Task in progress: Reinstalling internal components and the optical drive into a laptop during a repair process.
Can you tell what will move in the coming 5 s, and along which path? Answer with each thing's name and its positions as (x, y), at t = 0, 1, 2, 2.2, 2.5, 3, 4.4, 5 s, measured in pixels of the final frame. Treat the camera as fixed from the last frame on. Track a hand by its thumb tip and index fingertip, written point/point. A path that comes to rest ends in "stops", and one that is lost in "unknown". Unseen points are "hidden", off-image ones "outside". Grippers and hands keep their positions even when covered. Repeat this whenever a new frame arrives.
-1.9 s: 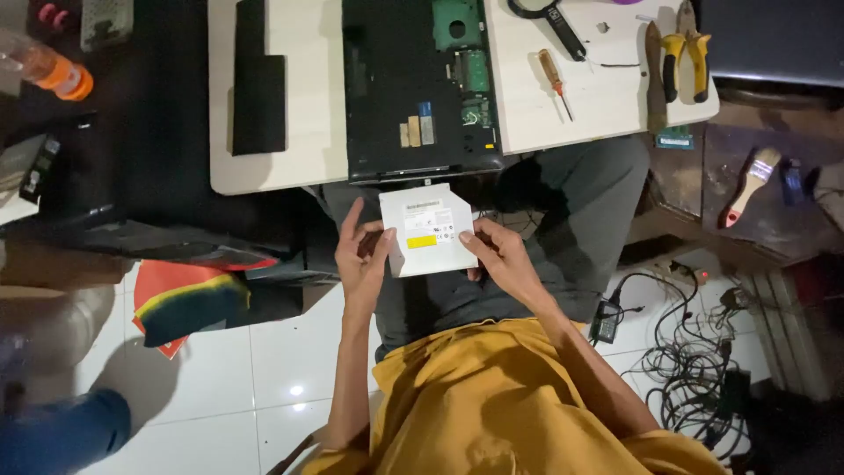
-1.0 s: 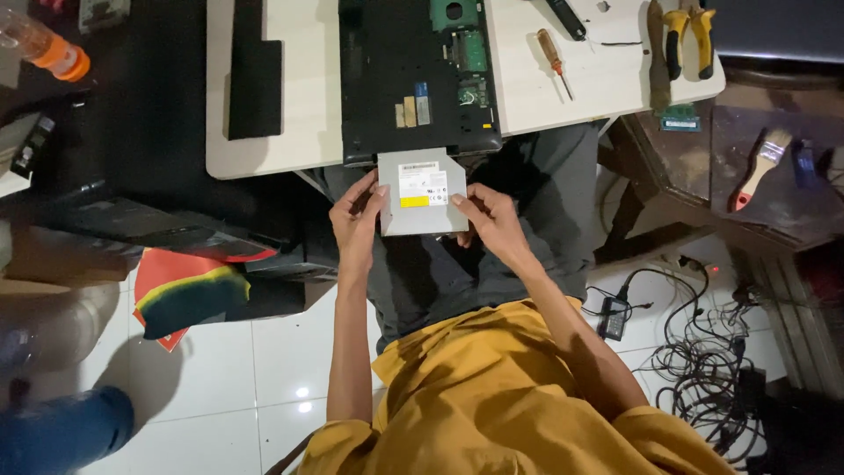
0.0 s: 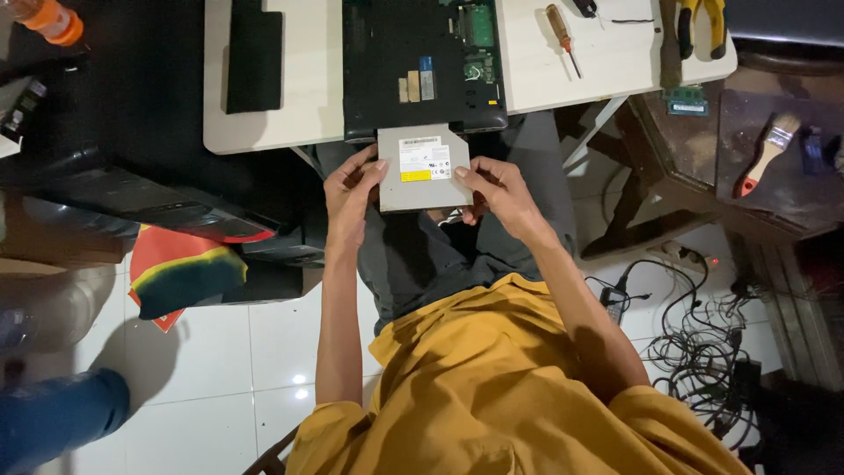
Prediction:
silver optical drive: (423, 168) (423, 177) (441, 158) (420, 177) (417, 180) (422, 178) (427, 164) (425, 159)
left hand: (382, 162)/(375, 149) (382, 173)/(377, 162) (411, 183)/(403, 166) (358, 191)/(401, 166) (391, 183)/(399, 177) (395, 174)/(403, 168) (407, 154)/(409, 150) (392, 152)/(401, 148)
right hand: (457, 169)/(466, 187) (456, 179)/(465, 196) (462, 194)/(465, 173) (446, 208)/(440, 196) (413, 241)/(423, 208) (464, 195)/(466, 211) (469, 181)/(477, 199) (466, 169)/(474, 190)

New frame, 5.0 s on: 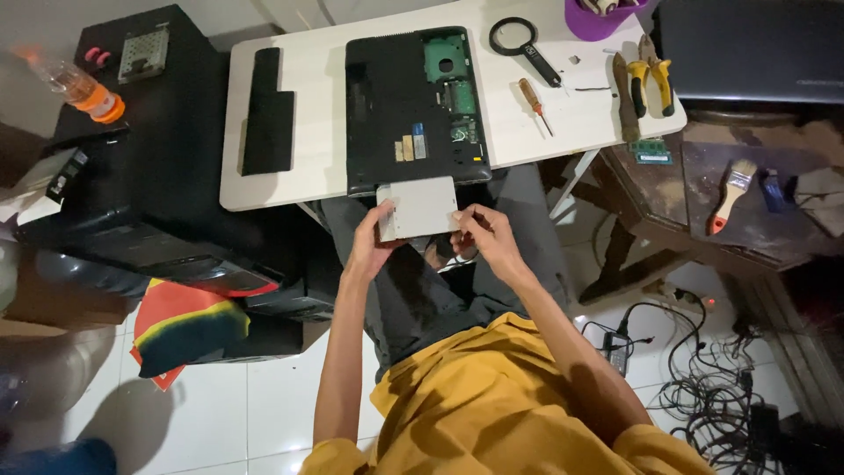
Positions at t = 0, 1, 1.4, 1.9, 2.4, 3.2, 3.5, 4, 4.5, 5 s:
silver optical drive: (418, 207) (413, 201) (417, 214) (414, 228) (414, 226) (408, 200) (407, 199) (407, 194) stops
left hand: (388, 202)/(396, 200) (399, 221)/(375, 200) (388, 242)/(373, 224) (384, 263)/(371, 242) (382, 259)/(370, 238) (380, 217)/(367, 200) (383, 215)/(348, 190) (382, 197)/(354, 168) (385, 193)/(365, 159) (385, 193)/(363, 155)
right hand: (454, 213)/(462, 231) (451, 207)/(448, 201) (452, 233)/(452, 237) (451, 254)/(451, 257) (449, 251)/(450, 255) (445, 206)/(441, 207) (443, 211)/(451, 194) (441, 190)/(456, 161) stops

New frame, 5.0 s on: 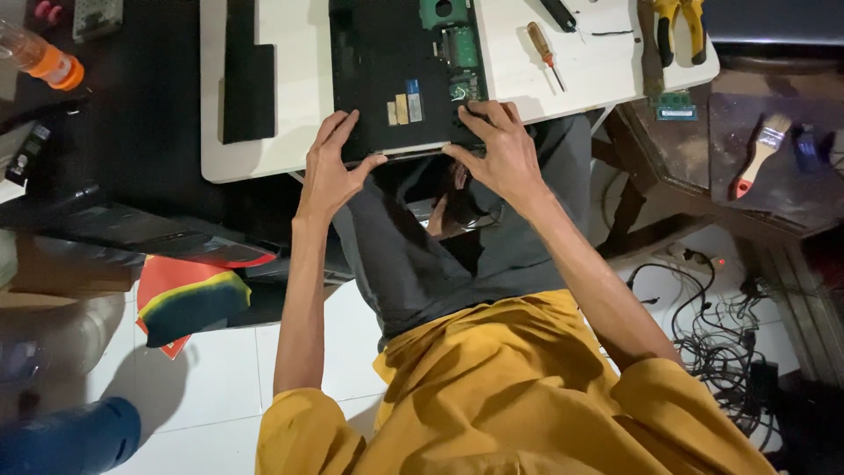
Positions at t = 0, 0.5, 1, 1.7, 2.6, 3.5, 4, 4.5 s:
silver optical drive: (411, 150) (408, 149) (406, 133) (410, 149) (413, 150) (406, 145) stops
left hand: (384, 154)/(357, 110) (391, 155)/(359, 109) (388, 137)/(368, 114) (395, 148)/(388, 133) (397, 152)/(399, 144) (397, 158)/(357, 103) stops
right hand: (446, 147)/(460, 113) (444, 145)/(451, 113) (444, 158)/(445, 159) (442, 146)/(433, 164) (438, 150)/(435, 170) (441, 144)/(454, 92) stops

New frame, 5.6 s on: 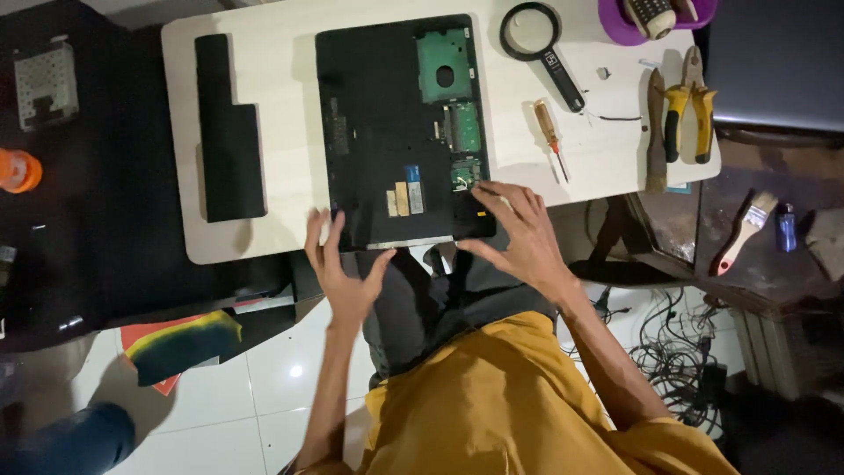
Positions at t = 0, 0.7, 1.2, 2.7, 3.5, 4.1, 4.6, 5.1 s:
silver optical drive: (410, 243) (410, 243) (353, 243) (305, 203) (310, 203) (311, 189) stops
black laptop: (404, 132) (407, 140) (382, 140) (411, 196) stops
left hand: (397, 249)/(342, 209) (395, 243)/(421, 255) (352, 242)/(370, 252) (343, 211)/(308, 207) (312, 211)/(312, 205) (321, 209)/(312, 206) (327, 211)/(312, 207) (332, 215)/(317, 212)
right hand: (459, 244)/(469, 189) (456, 38)/(450, 21) (447, 49)/(449, 40) (521, 226)/(536, 225) (528, 221)/(544, 221) (526, 223)/(540, 221) stops

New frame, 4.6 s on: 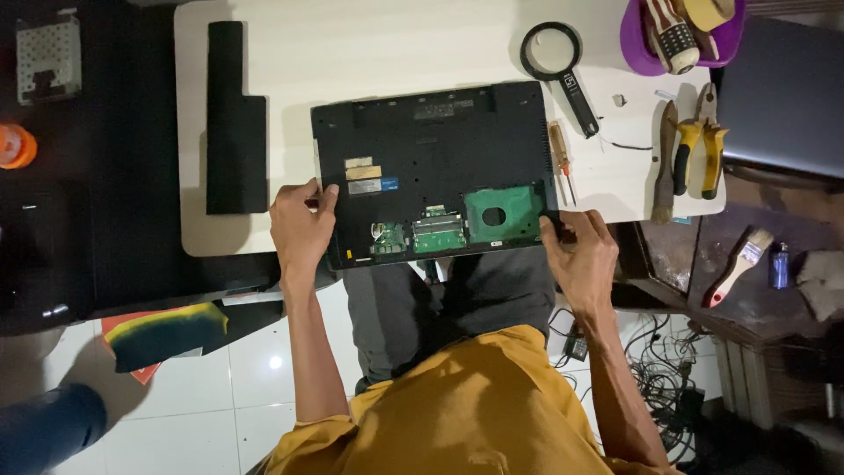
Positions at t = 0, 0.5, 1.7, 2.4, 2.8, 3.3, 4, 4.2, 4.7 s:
silver optical drive: (316, 164) (319, 168) (316, 183) (318, 167) (319, 165) (321, 169) (323, 173) (319, 173) (314, 175)
black laptop: (434, 174) (434, 178) (448, 160) stops
left hand: (332, 187)/(315, 181) (336, 191)/(319, 186) (356, 219)/(316, 202) (318, 195)/(314, 192) (318, 193)/(315, 192) (321, 193)/(319, 192) (319, 191)/(319, 197) (313, 197)/(308, 194) (313, 205)/(304, 195)
right hand: (542, 220)/(556, 220) (542, 223)/(554, 223) (352, 143)/(332, 141) (311, 147)/(315, 139) (311, 150)/(321, 136) (315, 150)/(317, 139) (314, 155)/(318, 147) (307, 151)/(309, 143) (310, 151)/(308, 141)

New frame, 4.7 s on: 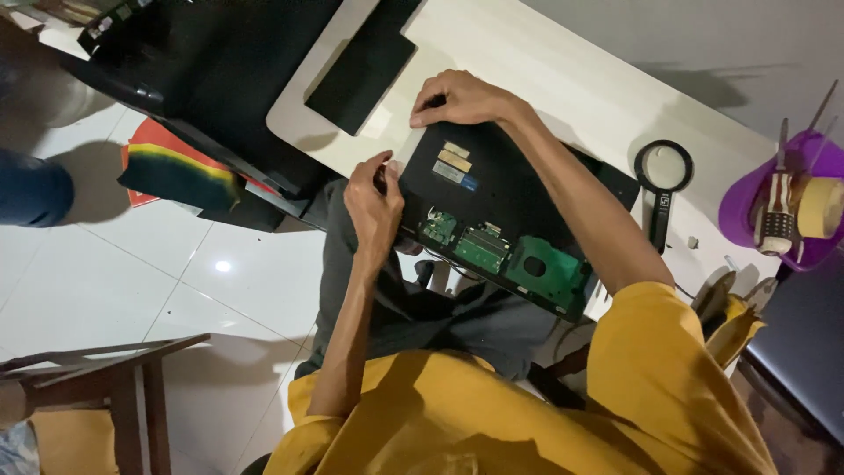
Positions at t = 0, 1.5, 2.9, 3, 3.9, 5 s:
silver optical drive: (407, 146) (415, 147) (423, 153) (422, 154) (423, 152) (413, 146)
orange-handled screwdriver: hidden hidden (670, 208) (654, 197) (591, 176) (561, 177)
left hand: (392, 169)/(389, 156) (402, 171)/(401, 169) (433, 141)/(422, 141) (429, 140)/(418, 141) (425, 146)/(408, 152) (407, 135)/(393, 145)
right hand: (415, 127)/(417, 118) (419, 124)/(421, 118) (624, 225)/(628, 215) (605, 209)/(612, 200) (538, 182)/(555, 171) (516, 187)/(528, 160)

